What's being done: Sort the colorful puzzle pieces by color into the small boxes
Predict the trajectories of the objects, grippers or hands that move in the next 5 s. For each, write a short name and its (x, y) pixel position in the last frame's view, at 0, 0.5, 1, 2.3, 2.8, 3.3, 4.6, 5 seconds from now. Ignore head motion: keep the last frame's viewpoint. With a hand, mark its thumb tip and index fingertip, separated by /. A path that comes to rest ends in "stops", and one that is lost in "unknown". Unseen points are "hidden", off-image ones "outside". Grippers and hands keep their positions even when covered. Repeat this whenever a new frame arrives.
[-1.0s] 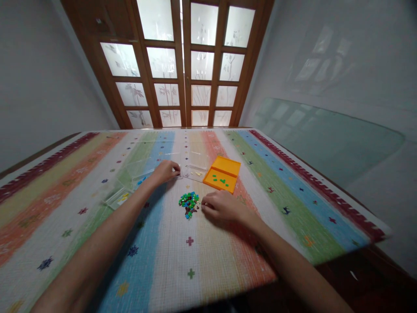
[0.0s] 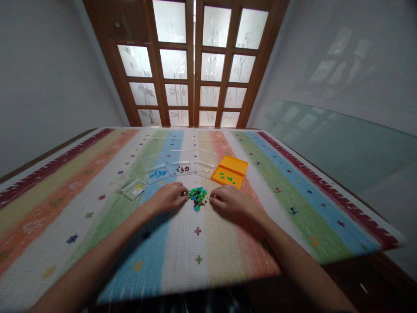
small green puzzle piece: hidden hidden (201, 197) (236, 178) hidden hidden hidden hidden
small green puzzle piece: hidden hidden hidden hidden hidden (204, 195) (227, 173) (228, 172)
left hand: (187, 197)/(188, 198) (188, 197)/(187, 198) (199, 200)/(201, 198) (188, 199)/(190, 198) (189, 200)/(190, 198) (192, 200)/(194, 199) (189, 199)/(190, 199) (188, 199)/(190, 198)
right hand: (212, 200)/(212, 204) (212, 199)/(212, 204) (202, 198)/(202, 199) (238, 178)/(239, 182) (213, 196)/(210, 199) (205, 198)/(201, 198) (228, 173)/(229, 175) (228, 171)/(229, 174)

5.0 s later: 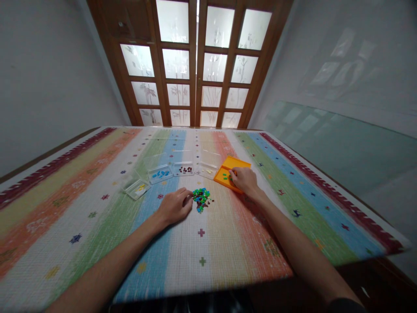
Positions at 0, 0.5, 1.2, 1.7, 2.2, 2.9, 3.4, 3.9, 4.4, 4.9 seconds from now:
small yellow puzzle piece: hidden hidden (206, 196) (199, 198) (167, 193) (140, 188) hidden hidden hidden hidden
left hand: (191, 200)/(193, 199) (196, 205)/(200, 204) (198, 202)/(201, 199) (195, 203)/(197, 202) (166, 194)/(166, 194) (139, 192)/(139, 196) (141, 187)/(143, 190) (194, 205)/(197, 204) (199, 205)/(201, 205) (196, 199)/(197, 198)
right hand: (230, 172)/(231, 175) (215, 198)/(210, 200) (210, 196)/(208, 198) (200, 200)/(201, 205) (201, 204)/(194, 202) (206, 198)/(201, 199) (211, 198)/(207, 200) (208, 204)/(205, 206) (208, 203)/(206, 207) (204, 199)/(203, 206)

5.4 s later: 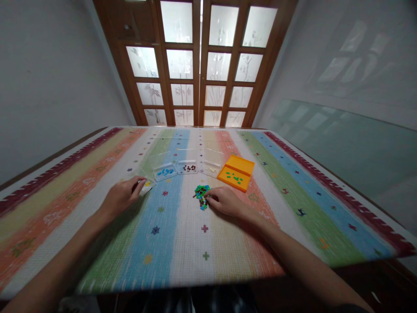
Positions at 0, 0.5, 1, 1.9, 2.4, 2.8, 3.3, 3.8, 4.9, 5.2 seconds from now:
small yellow puzzle piece: hidden hidden hidden (202, 203) (187, 196) (145, 184) (146, 186) hidden hidden hidden
small yellow puzzle piece: hidden hidden hidden hidden hidden hidden hidden hidden (183, 194) (143, 183)
left hand: (144, 184)/(146, 183) (138, 189)/(143, 189) (143, 188)/(148, 188) (204, 207)/(200, 206) (184, 198)/(185, 199) (142, 186)/(144, 187) (144, 187)/(146, 190) (145, 181)/(148, 181) (179, 197)/(182, 196) (143, 184)/(144, 185)

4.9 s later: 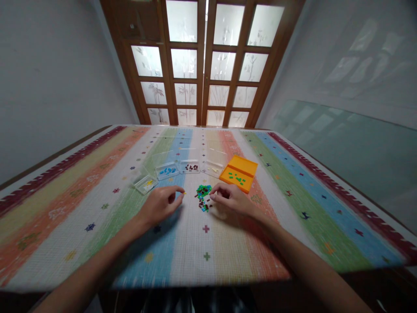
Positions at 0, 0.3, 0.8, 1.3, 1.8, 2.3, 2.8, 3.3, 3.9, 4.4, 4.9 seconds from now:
small yellow puzzle piece: (184, 193) (145, 181) (146, 183) (144, 183) hidden hidden hidden hidden hidden hidden hidden
small green puzzle piece: hidden hidden hidden hidden hidden hidden hidden (200, 190) (208, 197) (241, 174) (241, 174)
left hand: (181, 196)/(183, 196) (145, 183)/(146, 183) (145, 184)/(146, 186) (143, 183)/(143, 185) (170, 181)/(174, 181) (197, 193)/(200, 193) (197, 194)/(198, 194) (199, 193)/(200, 192) (207, 197)/(208, 195) (195, 192)/(198, 193) (196, 193)/(199, 194)
right hand: (209, 198)/(210, 200) (210, 198)/(211, 200) (212, 197)/(212, 200) (212, 196)/(213, 199) (219, 189)/(216, 190) (217, 191)/(215, 192) (217, 192)/(214, 193) (214, 194)/(211, 194) (212, 199)/(210, 202) (243, 175)/(241, 173) (242, 176)/(240, 174)

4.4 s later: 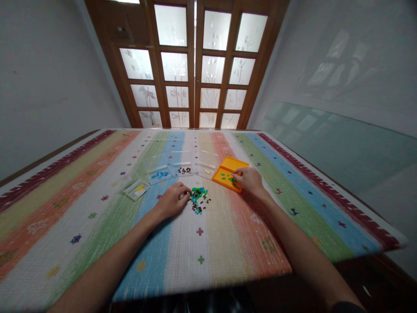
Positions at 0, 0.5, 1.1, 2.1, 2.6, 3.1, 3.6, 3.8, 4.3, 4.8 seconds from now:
small green puzzle piece: hidden hidden (206, 192) (232, 176) (236, 178) hidden hidden hidden hidden hidden
small green puzzle piece: hidden hidden hidden hidden hidden hidden hidden hidden (204, 192) (208, 185)
right hand: (235, 175)/(234, 174) (234, 177)/(232, 174) (210, 195)/(206, 196) (233, 175)/(233, 175) (239, 178)/(235, 179) (209, 194)/(206, 193) (207, 194)/(204, 194) (206, 194)/(204, 194) (205, 195)/(203, 195) (210, 186)/(208, 188)

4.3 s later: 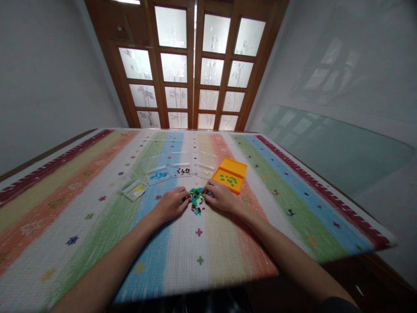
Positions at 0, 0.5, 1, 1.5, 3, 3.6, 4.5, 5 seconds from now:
small green puzzle piece: (203, 193) (207, 186) (226, 179) hidden hidden hidden hidden hidden
small green puzzle piece: hidden hidden hidden hidden hidden hidden (205, 193) (225, 173)
right hand: (204, 195)/(202, 196) (209, 187)/(207, 189) (228, 180)/(227, 183) (209, 194)/(205, 194) (227, 176)/(226, 179) (209, 196)/(205, 196) (207, 193)/(206, 195) (226, 174)/(225, 175)

